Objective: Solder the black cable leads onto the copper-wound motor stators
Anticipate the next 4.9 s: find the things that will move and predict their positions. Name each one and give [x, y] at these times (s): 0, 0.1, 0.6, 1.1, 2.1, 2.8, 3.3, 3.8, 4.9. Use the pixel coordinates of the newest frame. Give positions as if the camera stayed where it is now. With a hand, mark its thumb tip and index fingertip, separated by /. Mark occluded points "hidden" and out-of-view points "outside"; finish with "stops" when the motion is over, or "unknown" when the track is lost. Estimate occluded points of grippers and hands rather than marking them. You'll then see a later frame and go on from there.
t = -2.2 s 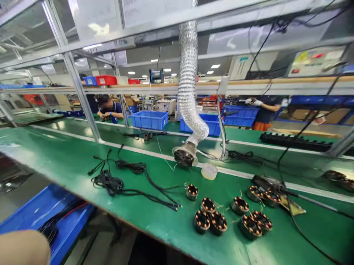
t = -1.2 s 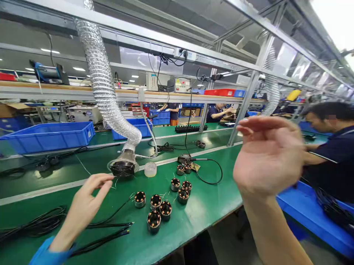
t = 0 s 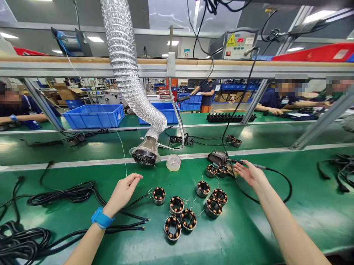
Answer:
soldering iron: [243, 163] [248, 165] [184, 206] [151, 190] [152, 197] [155, 198] [166, 194] [156, 204] [165, 200]
left hand: [139, 179]/[142, 179] [142, 183]/[143, 187] [151, 193]/[147, 200] stops
right hand: [246, 161]/[248, 163] [248, 161]/[251, 163] [173, 185]/[170, 175] [152, 187]/[142, 177] [155, 198]/[142, 187] [154, 195]/[149, 182] [164, 191]/[160, 191] [157, 202]/[151, 203] [163, 196]/[157, 197]

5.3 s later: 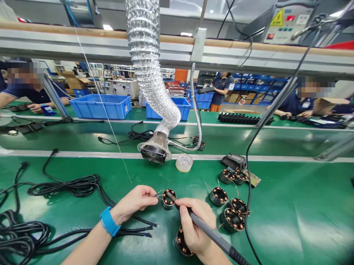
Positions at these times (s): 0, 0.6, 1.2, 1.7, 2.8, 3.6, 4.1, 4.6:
soldering iron: [202, 225] [200, 227] [201, 223] [192, 259] [203, 208] [177, 211] [177, 205] [178, 205]
copper-wound motor stator: [169, 199] [169, 199] [162, 199] [145, 168] stops
copper-wound motor stator: [183, 242] [183, 242] [183, 242] [181, 245] [190, 193] [164, 198] stops
copper-wound motor stator: [192, 212] [192, 212] [192, 212] [192, 212] [197, 184] stops
left hand: [162, 201]/[156, 202] [162, 190]/[158, 198] [153, 183]/[152, 190] [127, 155]/[130, 159] [197, 205]/[192, 198] [161, 196]/[159, 195] [162, 191]/[159, 198] [160, 193]/[160, 195]
right hand: [184, 207]/[176, 206] [182, 207]/[175, 206] [187, 202]/[181, 194] [181, 250]/[180, 234] [196, 202]/[193, 187] [164, 211]/[164, 189] [168, 207]/[164, 187] [167, 205]/[165, 186]

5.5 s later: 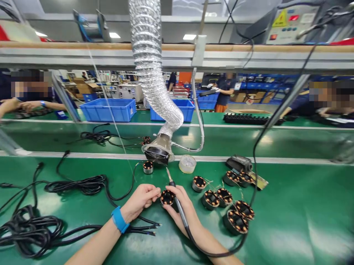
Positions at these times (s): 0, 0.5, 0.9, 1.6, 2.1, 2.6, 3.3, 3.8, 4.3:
soldering iron: [178, 204] [178, 204] [182, 199] [183, 201] [183, 202] [184, 205] [178, 198] [168, 211] [174, 206]
copper-wound motor stator: [168, 198] [167, 198] [169, 193] [171, 195] [170, 195] [163, 204] [161, 202] stops
left hand: [162, 188]/[159, 197] [161, 185]/[161, 199] [167, 201]/[166, 204] [147, 221]/[152, 218] [158, 218]/[156, 218] [159, 200]/[158, 203] [159, 191]/[158, 198] unknown
right hand: [168, 205]/[167, 188] [168, 205]/[168, 188] [171, 197]/[171, 183] [171, 201]/[173, 185] [170, 201]/[172, 186] [167, 200]/[170, 185] [162, 192]/[166, 180] [159, 201]/[154, 189] [164, 196]/[161, 184]

